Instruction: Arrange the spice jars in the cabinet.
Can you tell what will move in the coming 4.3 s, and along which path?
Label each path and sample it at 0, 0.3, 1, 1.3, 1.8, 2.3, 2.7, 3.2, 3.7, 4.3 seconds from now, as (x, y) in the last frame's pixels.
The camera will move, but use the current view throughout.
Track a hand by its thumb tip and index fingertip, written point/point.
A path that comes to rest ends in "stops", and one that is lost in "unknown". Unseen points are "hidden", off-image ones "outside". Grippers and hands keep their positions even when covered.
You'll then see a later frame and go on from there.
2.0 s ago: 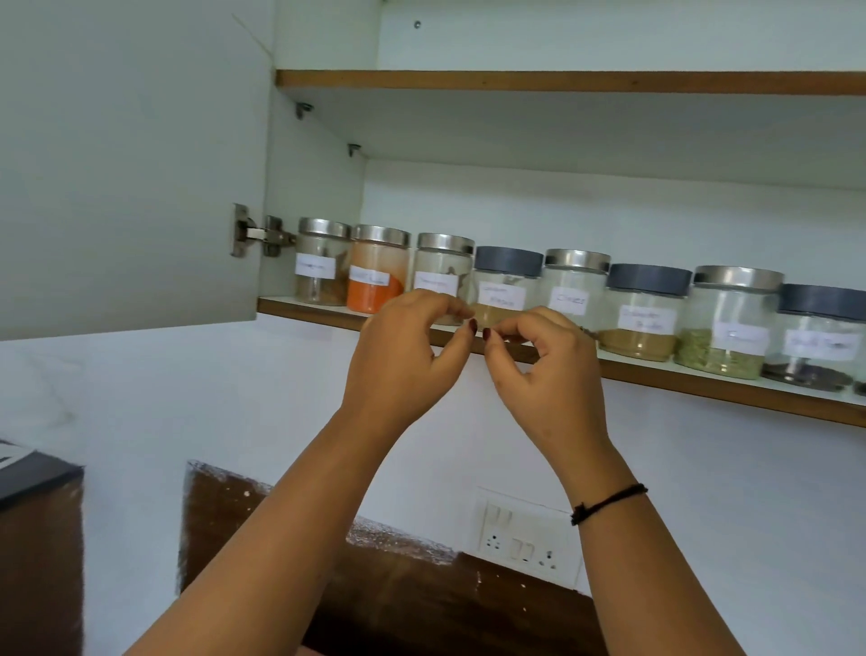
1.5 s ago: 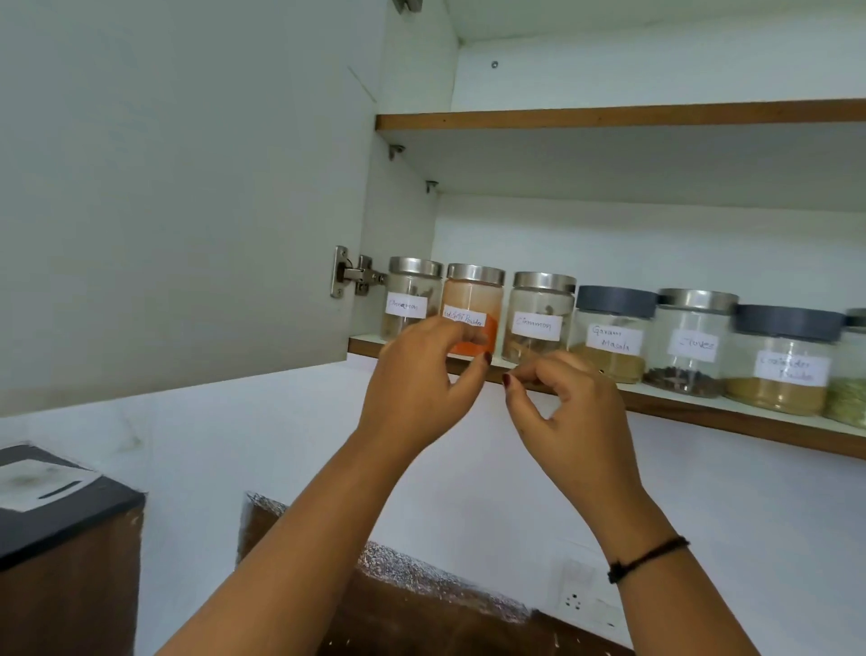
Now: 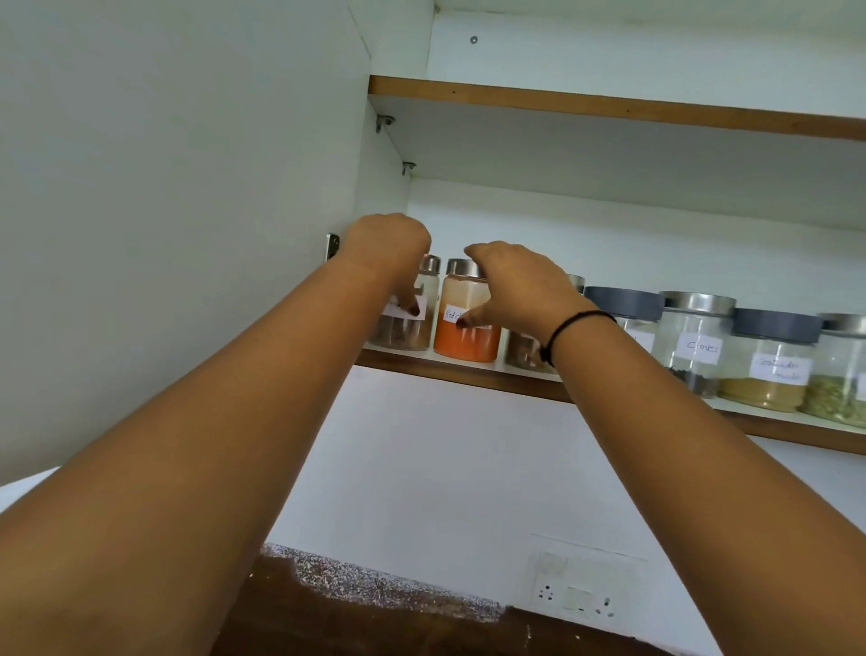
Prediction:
steel-lidded jar of dark brown spice: (407, 307) (413, 306) (415, 305) (416, 305) (414, 302) (414, 303) (424, 281) stops
steel-lidded cinnamon jar: (530, 344) (530, 344) (530, 344) (530, 344) (530, 344) (530, 344) (530, 344) (530, 344) (558, 326) (547, 323)
grey-lidded garam masala jar: (626, 322) (626, 322) (626, 322) (626, 322) (626, 322) (626, 322) (626, 322) (626, 322) (616, 338) (596, 333)
left hand: (417, 310)/(411, 259) (422, 307)/(414, 261) (420, 308)/(412, 269) (414, 302)/(407, 267) (410, 267)/(408, 266) (404, 271)/(402, 267) (419, 272)/(415, 269) (573, 260)/(566, 249) (571, 284)/(569, 273) (560, 283)/(556, 277)
right hand: (458, 321)/(469, 262) (462, 320)/(473, 268) (460, 311)/(463, 277) (457, 302)/(459, 277) (461, 276)/(467, 276) (463, 273)/(465, 274) (466, 272)/(470, 274) (590, 265)/(601, 273) (613, 296)/(617, 303) (590, 295)/(602, 304)

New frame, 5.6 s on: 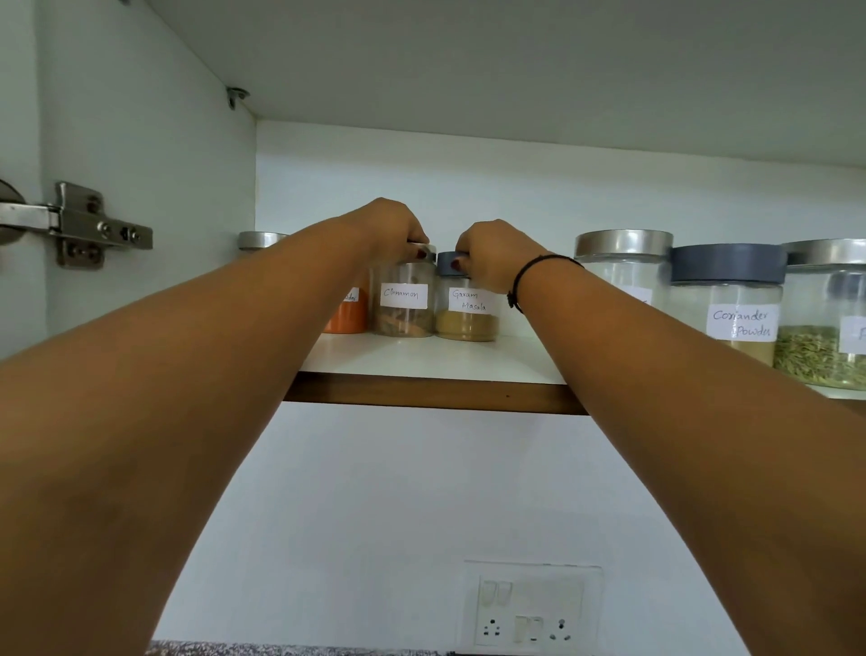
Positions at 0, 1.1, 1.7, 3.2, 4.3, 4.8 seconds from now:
grey-lidded garam masala jar: (468, 296) (455, 274) stops
steel-lidded cloves jar: (624, 269) (624, 269) (646, 301) (547, 300) (545, 270) (545, 270)
grey-lidded coriander powder jar: (727, 302) (727, 302) (726, 314) (594, 305) (595, 320) (595, 320)
left hand: (424, 245)/(425, 242) (604, 187)/(596, 165) (653, 250)/(635, 246) (567, 261)/(554, 263) (583, 227)/(568, 218) (855, 199)/(808, 168)
right hand: (463, 258)/(473, 269) (676, 180)/(645, 194) (710, 251)/(712, 272) (592, 262)/(593, 271) (620, 237)/(615, 249) outside

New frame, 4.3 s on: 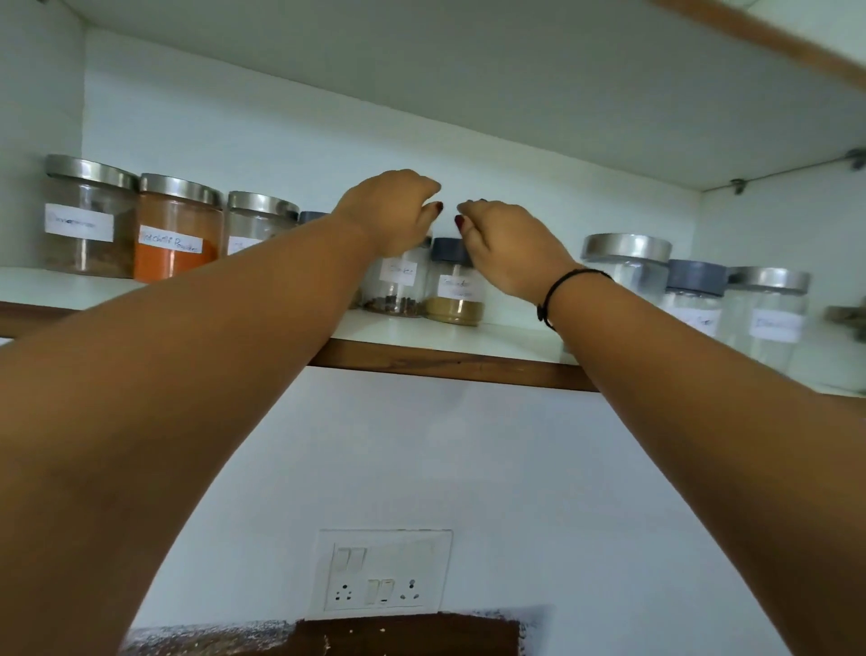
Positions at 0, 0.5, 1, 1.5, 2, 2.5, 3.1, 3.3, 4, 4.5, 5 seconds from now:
steel-lidded fennel jar: (625, 268) (625, 268) (639, 303) (586, 299) (544, 295) (532, 296) (530, 296) (529, 296) (531, 256) stops
grey-lidded black pepper jar: (694, 298) (694, 298) (701, 315) (641, 311) (595, 306) (580, 304) (580, 304) (582, 304) (598, 314) stops
left hand: (436, 202)/(429, 194) (623, 198)/(604, 170) (651, 264)/(616, 259) (586, 263)/(573, 251) (546, 264)/(542, 253) (542, 263)/(524, 258) (542, 262)/(529, 245) (542, 260)/(532, 238) (538, 254)/(528, 237) (563, 246)/(561, 223) (791, 266)/(764, 234)
right hand: (463, 215)/(465, 228) (695, 208)/(657, 198) (683, 273)/(697, 290) (620, 269)/(624, 282) (582, 269)/(583, 278) (576, 271)/(572, 276) (575, 274)/(569, 272) (571, 270)/(573, 267) (574, 268)/(574, 258) (617, 263)/(613, 255) (796, 225)/(762, 237)

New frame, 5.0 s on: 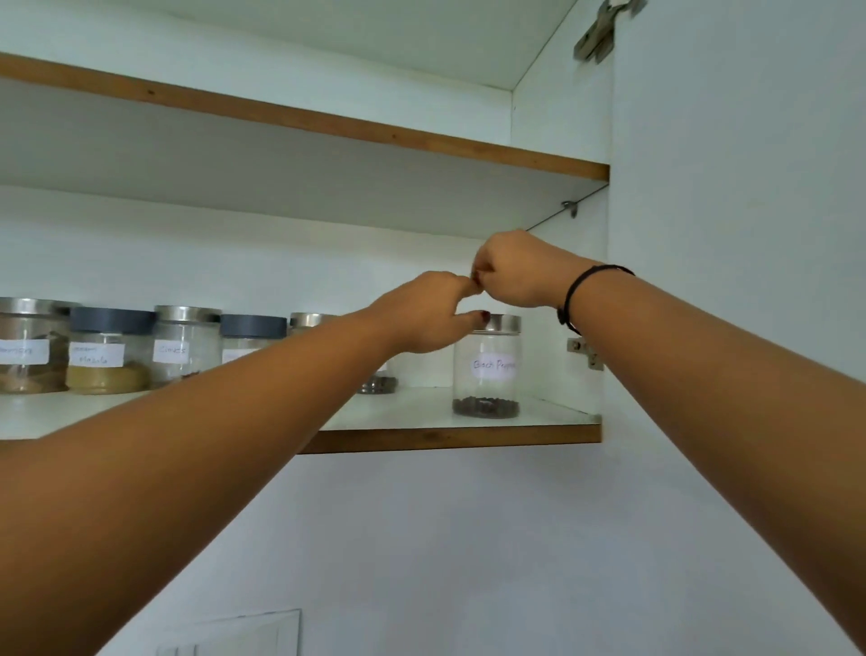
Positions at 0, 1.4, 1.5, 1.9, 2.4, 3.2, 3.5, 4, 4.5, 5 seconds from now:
steel-lidded black pepper jar: (487, 365) (447, 365) (444, 365) (434, 366) (420, 375) (425, 383) stops
left hand: (487, 310)/(482, 281) (440, 329)/(442, 324) (438, 329)/(440, 324) (428, 329)/(431, 325) (422, 328)/(425, 324) (412, 314)/(398, 315) (415, 309)/(400, 316) (348, 302)/(347, 292) (278, 267)/(284, 232) (50, 238)/(99, 188)
right hand: (487, 273)/(479, 285) (456, 319)/(453, 325) (454, 320)/(452, 325) (449, 322)/(449, 327) (445, 325)/(442, 336) (441, 317)/(434, 303) (434, 306)/(442, 331) (381, 318)/(383, 333) (292, 280)/(307, 288) (92, 245)/(155, 257)

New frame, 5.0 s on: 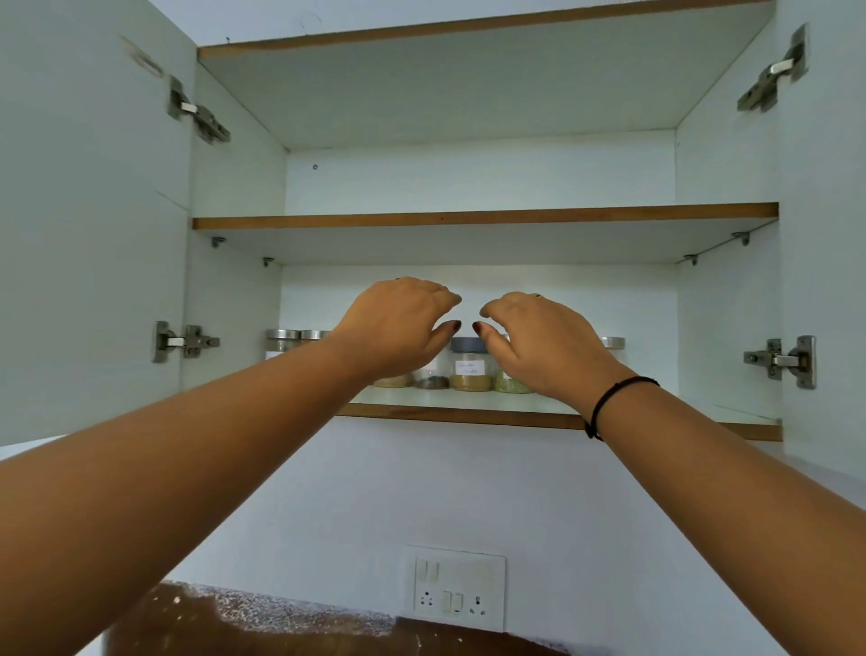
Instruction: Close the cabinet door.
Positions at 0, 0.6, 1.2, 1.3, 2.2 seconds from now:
wood-grain cabinet door: (88, 223) (88, 223) (88, 223) (88, 223) outside
left hand: (460, 315)/(460, 287) outside/(46, 160) outside outside outside
right hand: (478, 317)/(484, 317) (121, 357)/(163, 370) outside outside outside

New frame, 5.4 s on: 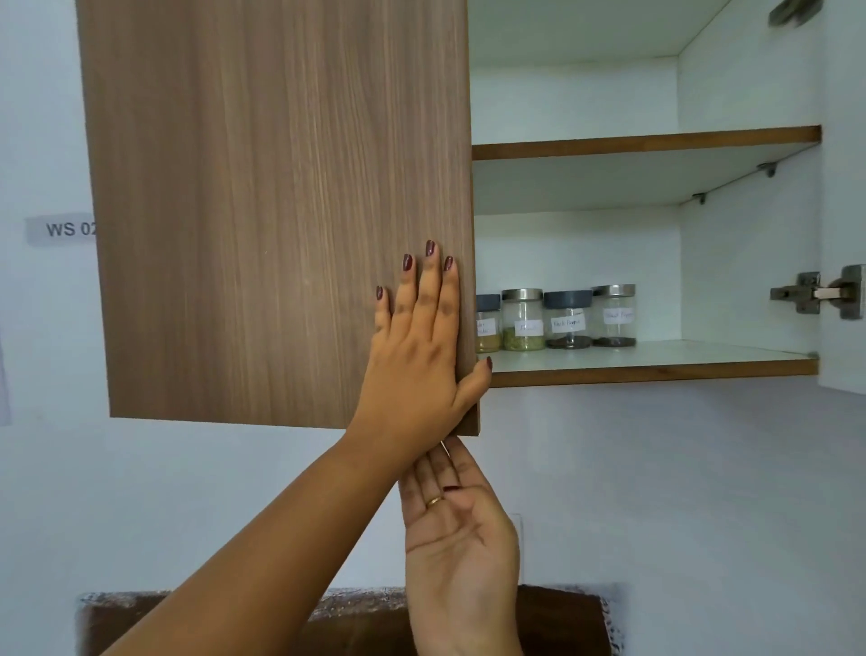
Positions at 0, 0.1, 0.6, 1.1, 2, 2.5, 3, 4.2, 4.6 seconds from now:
wood-grain cabinet door: (284, 203) (280, 209) (269, 215) (279, 230) (314, 194) (314, 194) (314, 194) hidden hidden
wood-grain cabinet door: (844, 189) (844, 189) (844, 189) (844, 189) (844, 189) (844, 189) (844, 189) outside outside
left hand: (490, 350)/(444, 262) (490, 347)/(449, 265) (488, 347)/(458, 281) (488, 349)/(457, 283) (488, 349)/(457, 285) (603, 387)/(569, 329) outside unknown
right hand: (436, 488)/(435, 435) (456, 472)/(443, 425) (470, 433)/(447, 401) (467, 432)/(448, 403) (529, 445)/(500, 414) (700, 514)/(673, 454) outside unknown

